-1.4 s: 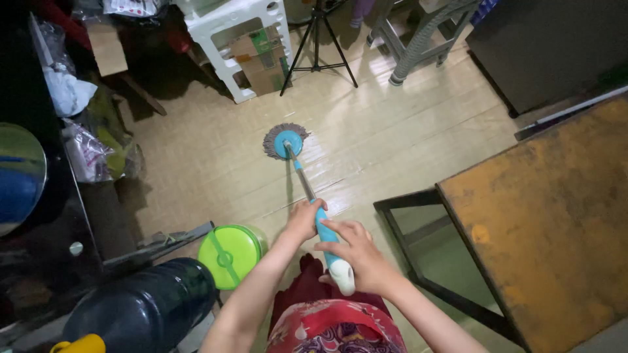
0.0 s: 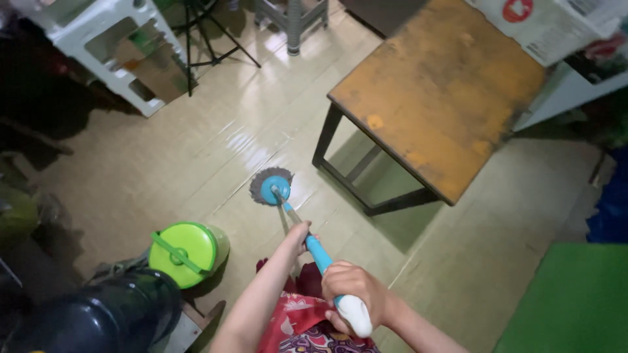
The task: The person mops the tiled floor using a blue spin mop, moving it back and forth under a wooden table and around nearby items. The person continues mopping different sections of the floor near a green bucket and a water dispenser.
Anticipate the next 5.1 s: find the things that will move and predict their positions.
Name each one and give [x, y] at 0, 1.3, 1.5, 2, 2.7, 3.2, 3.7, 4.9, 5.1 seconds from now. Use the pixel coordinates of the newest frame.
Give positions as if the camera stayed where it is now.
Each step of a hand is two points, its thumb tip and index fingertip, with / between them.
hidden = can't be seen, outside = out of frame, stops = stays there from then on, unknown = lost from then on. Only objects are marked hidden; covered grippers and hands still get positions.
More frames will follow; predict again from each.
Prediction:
blue spin mop: [298, 223] [300, 274] [323, 244] [314, 239] [321, 237] [307, 237] [309, 225] [298, 241] [307, 231]
left hand: [308, 222]/[309, 228] [325, 265]/[330, 264] [329, 255]/[336, 256] [321, 244]/[321, 242] [319, 229]/[320, 242] [305, 254]/[305, 250] [307, 242]/[309, 238] [296, 261]/[297, 262] [303, 253]/[305, 253]
right hand: [331, 313]/[336, 308] outside [300, 343]/[291, 342] outside [275, 318]/[278, 314] [246, 311]/[252, 310] [252, 295]/[256, 290] [235, 321]/[238, 313] [247, 310]/[250, 301]

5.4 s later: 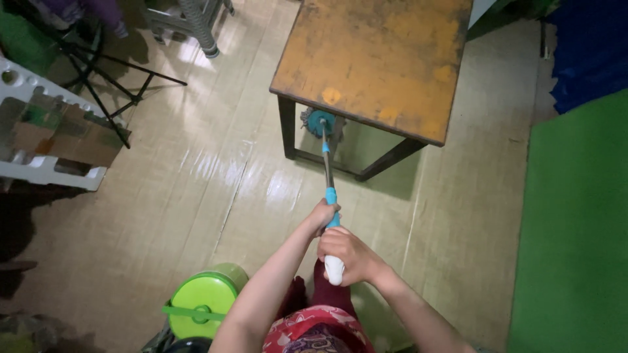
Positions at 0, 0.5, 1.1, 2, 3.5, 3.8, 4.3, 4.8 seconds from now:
blue spin mop: [330, 182] [327, 175] [317, 227] [322, 211] [336, 168] [334, 163] [336, 147] [333, 153]
left hand: [336, 207]/[336, 205] [340, 198]/[331, 198] [322, 248]/[324, 250] [328, 234]/[329, 237] [344, 195]/[332, 194] [347, 189]/[335, 185] [340, 176]/[332, 172] [342, 182]/[333, 186]
right hand: [327, 269]/[325, 260] [315, 259]/[318, 245] [314, 348]/[305, 335] [314, 315]/[312, 305] [329, 260]/[330, 250] [325, 248]/[326, 238] [327, 225]/[327, 213] [319, 242]/[319, 228]

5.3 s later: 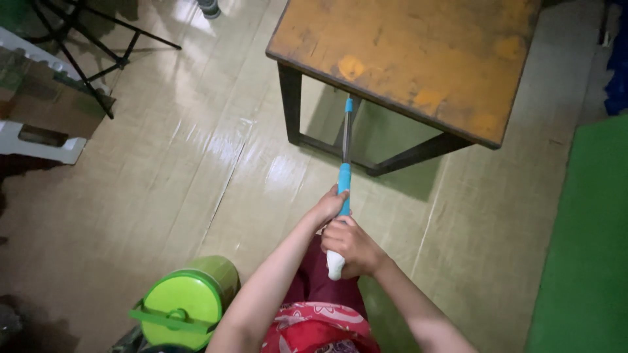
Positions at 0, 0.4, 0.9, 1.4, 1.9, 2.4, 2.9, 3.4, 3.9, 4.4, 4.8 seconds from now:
blue spin mop: [346, 158] [340, 148] [328, 184] [329, 186] [337, 182] [328, 197] [301, 230] [316, 205] [327, 205] [307, 244] [317, 263]
left hand: [357, 193]/[344, 187] [345, 182]/[334, 187] [337, 257]/[326, 247] [335, 283]/[315, 251] [333, 278]/[319, 248] [325, 304]/[307, 268] outside/[271, 307] [311, 312]/[293, 274] [340, 304]/[320, 270] [307, 350]/[292, 313] outside/[301, 341]
right hand: [324, 262]/[328, 251] [324, 261]/[320, 222] [324, 194]/[333, 191] [328, 194]/[332, 197] [336, 190]/[339, 191] [329, 202]/[332, 204] [302, 236]/[300, 240] [318, 208]/[321, 213] [328, 209]/[338, 201] [303, 245]/[302, 250] [314, 260]/[315, 264]

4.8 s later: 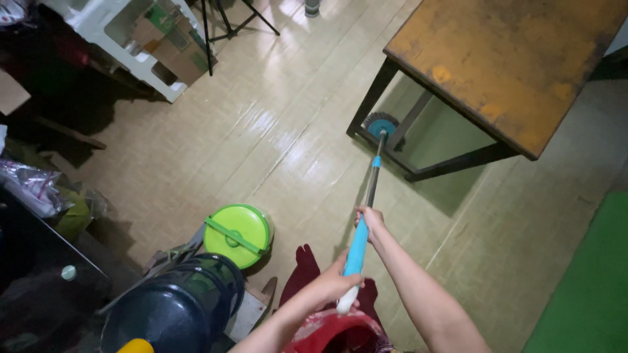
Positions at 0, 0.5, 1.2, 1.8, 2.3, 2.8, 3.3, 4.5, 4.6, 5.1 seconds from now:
blue spin mop: [370, 200] [383, 204] [418, 224] [434, 311] outside outside outside [401, 344] [404, 333] [418, 306]
left hand: [358, 282]/[347, 248] [380, 295]/[368, 258] [423, 352]/[399, 299] outside outside outside outside outside outside outside
right hand: [359, 208]/[359, 212] [371, 209]/[370, 210] [397, 223]/[397, 224] [410, 295]/[409, 295] [391, 352]/outside outside outside [396, 344]/[400, 326] [399, 332]/[398, 316] [411, 305]/[409, 292]

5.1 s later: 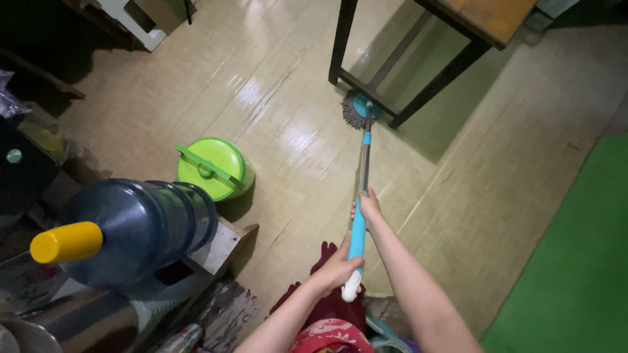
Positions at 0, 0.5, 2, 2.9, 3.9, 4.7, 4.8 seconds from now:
blue spin mop: [364, 183] [355, 225] [360, 189] [324, 249] [346, 172] [342, 222] [338, 232]
left hand: [359, 264]/[349, 232] [346, 323]/[338, 283] [353, 276]/[342, 240] outside/[303, 326] [354, 256]/[341, 226] [364, 326]/[340, 289] [361, 339]/[339, 300]
right hand: [363, 193]/[363, 185] [352, 234]/[350, 227] [356, 200]/[363, 191] [318, 263]/[328, 249] [346, 185]/[346, 175] [341, 235]/[347, 220] [338, 246]/[340, 231]

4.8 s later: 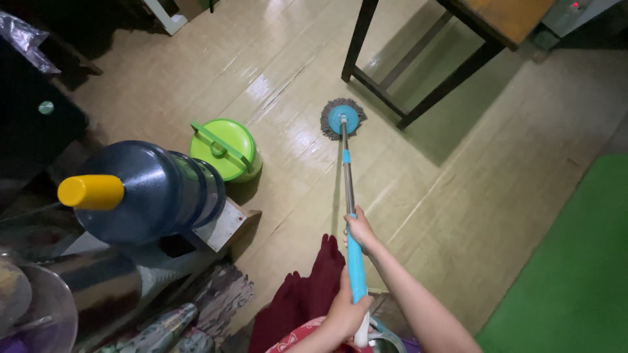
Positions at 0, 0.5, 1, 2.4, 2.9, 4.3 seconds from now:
blue spin mop: [350, 203] [347, 196] [362, 155] [393, 216] [413, 238] [554, 169]
left hand: [366, 300]/[347, 266] [364, 287]/[346, 253] [380, 231]/[356, 209] [403, 303]/[393, 264] [408, 332]/[392, 283] [613, 238]/[559, 210]
right hand: [349, 218]/[350, 207] [347, 211]/[349, 200] [360, 171]/[362, 162] [388, 224]/[381, 228] [404, 245]/[397, 247] [528, 186]/[521, 183]

